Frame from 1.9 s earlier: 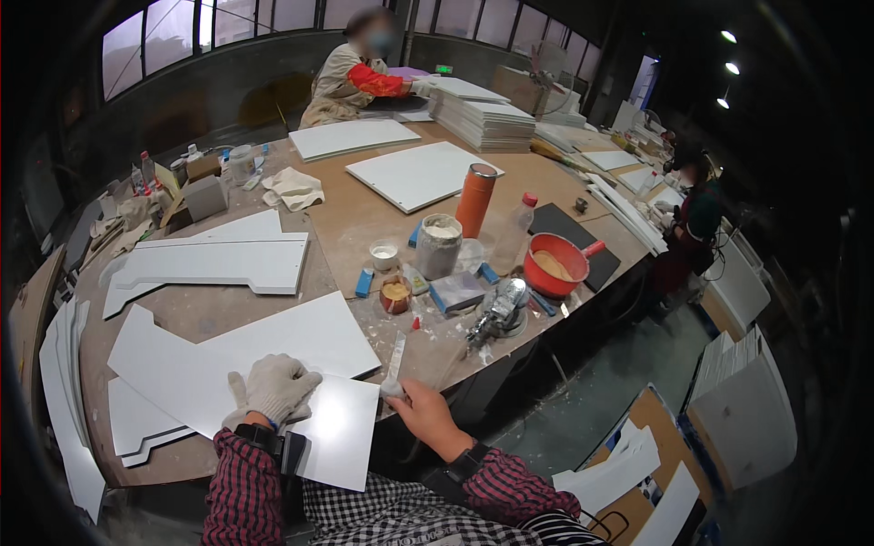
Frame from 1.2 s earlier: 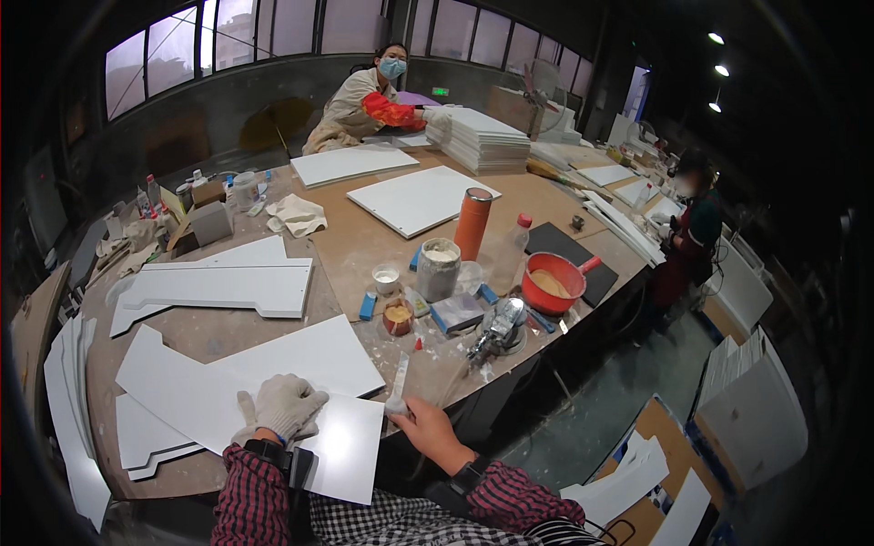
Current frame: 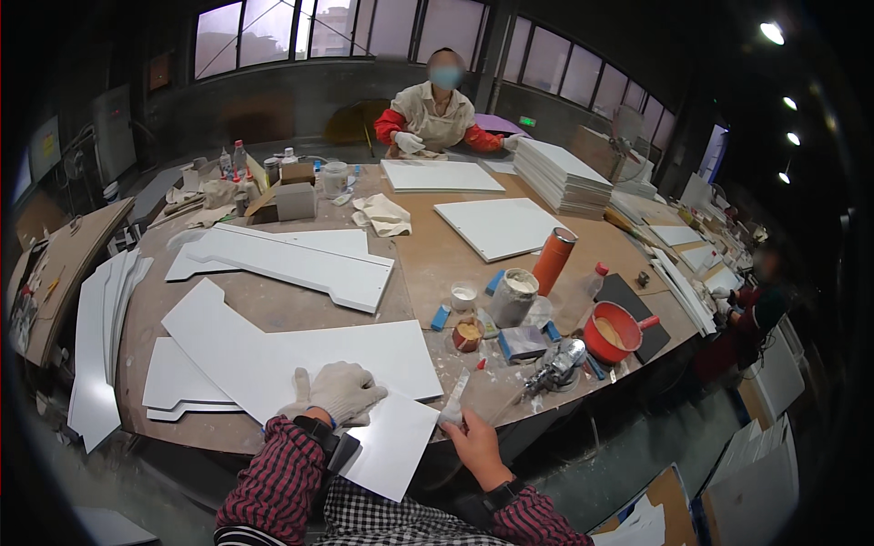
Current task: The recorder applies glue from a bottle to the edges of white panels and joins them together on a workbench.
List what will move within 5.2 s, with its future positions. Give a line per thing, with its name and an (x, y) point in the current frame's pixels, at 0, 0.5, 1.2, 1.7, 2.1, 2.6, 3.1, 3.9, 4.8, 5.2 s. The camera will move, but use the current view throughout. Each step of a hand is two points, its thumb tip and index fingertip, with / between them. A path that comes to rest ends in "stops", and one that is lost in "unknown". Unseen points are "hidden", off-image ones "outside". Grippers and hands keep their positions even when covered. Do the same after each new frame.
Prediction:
small translucent glue bottle: (451, 416) (452, 415) (451, 411) (453, 418) (454, 413) (449, 409) (469, 407) hidden hidden hidden
long white notched panel: (280, 382) (281, 380) (289, 385) (297, 391) (296, 390) (282, 392) (289, 373) (287, 357) (270, 347) (283, 357)
left hand: (382, 392)/(365, 398) (383, 392)/(367, 396) (380, 385)/(363, 392) (380, 394)/(361, 402) (379, 395)/(359, 402) (373, 395)/(354, 403) (387, 391)/(379, 389) (394, 381)/(384, 376) (340, 363)/(331, 364) (391, 381)/(382, 380)
right hand: (442, 424)/(451, 418) (446, 424)/(454, 420) (445, 421)/(456, 418) (446, 428)/(455, 422) (446, 425)/(454, 416) (444, 424)/(453, 418) (455, 417)/(472, 395) (447, 410)/(463, 386) (457, 404)/(468, 381) (468, 387)/(483, 376)

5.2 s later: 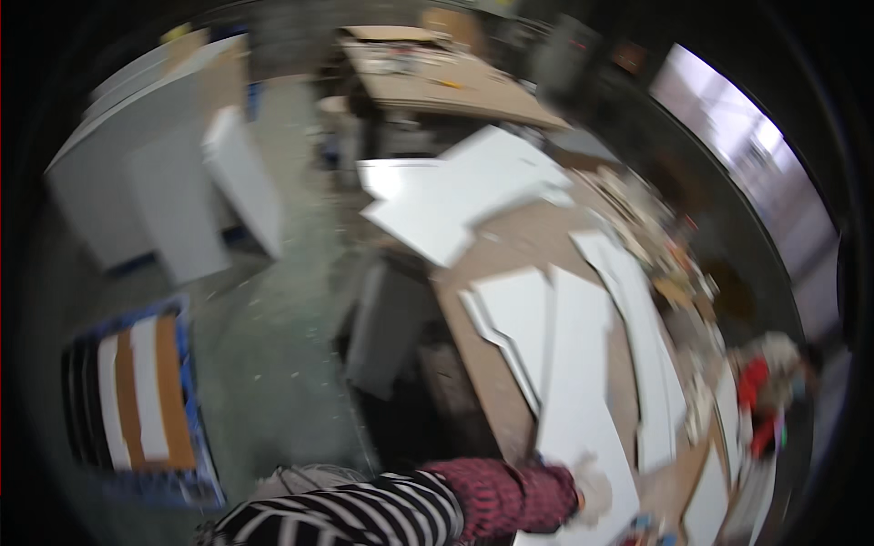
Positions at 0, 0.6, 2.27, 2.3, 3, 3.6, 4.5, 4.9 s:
small translucent glue bottle: hidden (583, 545) outside outside outside (650, 542) stops
long white notched panel: (576, 409) (553, 407) (548, 419) (547, 419) (544, 419) (552, 419) (549, 415) (554, 405)
left hand: (592, 515)/(588, 505) (583, 513)/(573, 498) (587, 509)/(576, 493) (587, 508)/(576, 494) (580, 509)/(566, 495) (584, 512)/(569, 501) (589, 502)/(583, 493) (592, 494)/(590, 485)
right hand: outside (556, 544)/(567, 539) outside outside outside (640, 538)/(641, 542) outside outside

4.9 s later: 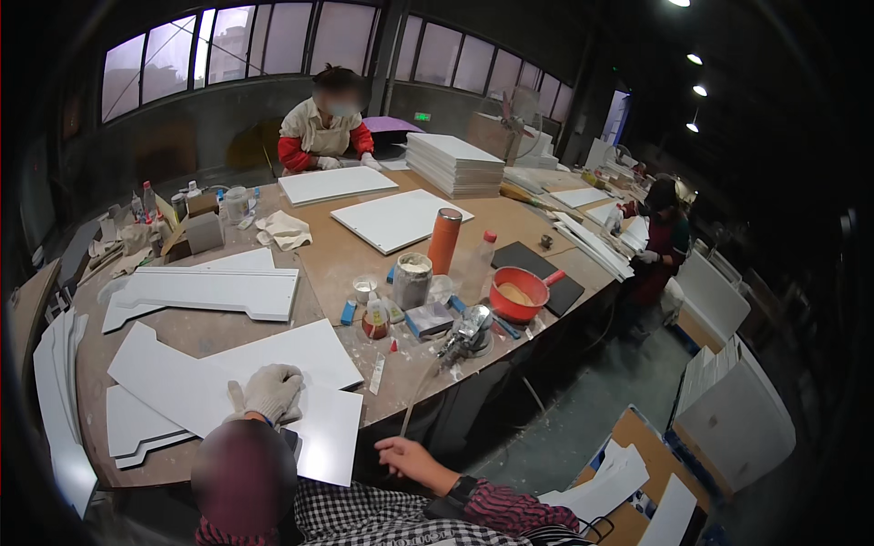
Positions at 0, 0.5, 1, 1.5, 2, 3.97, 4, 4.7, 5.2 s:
left hand: (298, 378)/(294, 376) (298, 384)/(297, 383) (304, 381)/(302, 382) (281, 378)/(277, 366) (287, 408)/(293, 399) (438, 469)/(429, 446) (441, 474)/(434, 454) (425, 476)/(419, 474) (442, 490)/(437, 486)
right hand: (380, 452)/(376, 445) (467, 253)/(461, 251) (388, 461)/(391, 469) (381, 474)/(379, 480) (389, 465)/(383, 453) (449, 452)/(448, 435) (443, 455)/(441, 438) (413, 483)/(411, 481) (441, 421)/(413, 412)

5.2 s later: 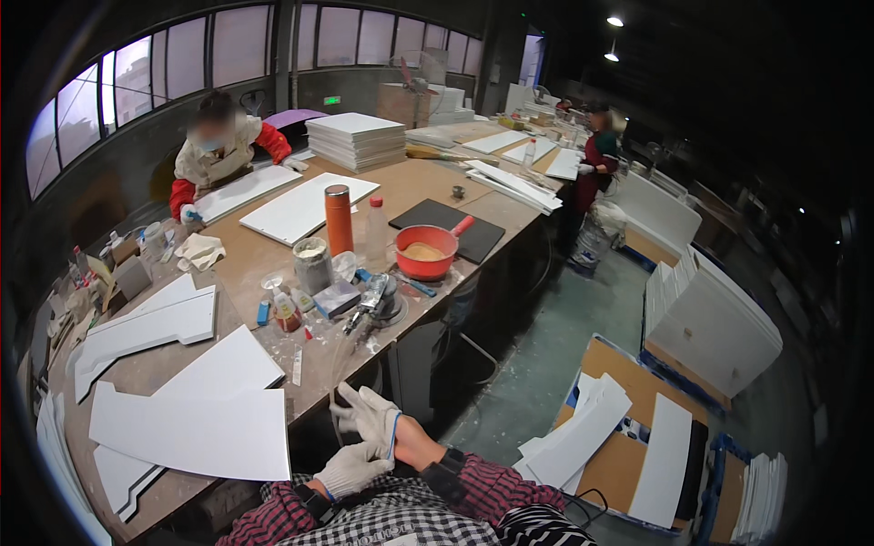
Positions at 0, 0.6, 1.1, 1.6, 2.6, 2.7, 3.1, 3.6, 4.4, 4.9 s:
long white notched panel: (184, 430) (184, 430) (184, 430) (184, 430) (190, 439) (191, 438) (191, 440) (190, 440) (160, 418) (161, 416)
left hand: (389, 467)/(384, 463) (396, 483)/(396, 480) (400, 458)/(396, 448) (407, 474)/(405, 477) (248, 420)/(236, 402) (248, 419)/(236, 400) (247, 419)/(235, 399) (252, 434)/(241, 411) (215, 406)/(200, 388) (216, 410)/(201, 391)
right hand: (364, 398)/(338, 395) (357, 413)/(335, 416) (374, 441)/(359, 433) (357, 446)/(357, 454) (287, 414)/(300, 433) (289, 401)/(299, 423) (294, 435)/(301, 455) (291, 446)/(295, 459) (261, 397)/(266, 386) (275, 425)/(268, 371)

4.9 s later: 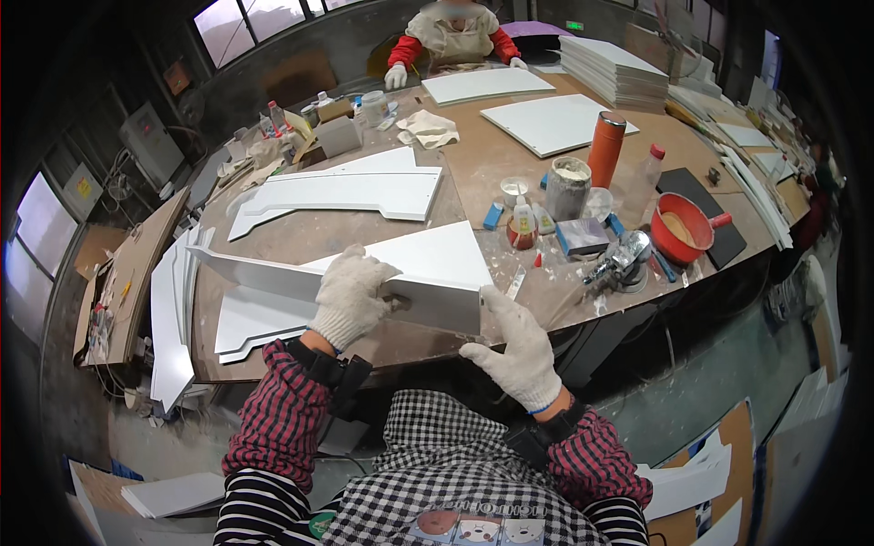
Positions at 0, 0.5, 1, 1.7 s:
left hand: (401, 304)/(392, 277) (396, 317)/(387, 294) (387, 319)/(386, 298) (406, 301)/(392, 278)
right hand: (467, 351)/(490, 291) (496, 342)/(511, 293) (530, 310)/(540, 265) (619, 260)/(647, 237)

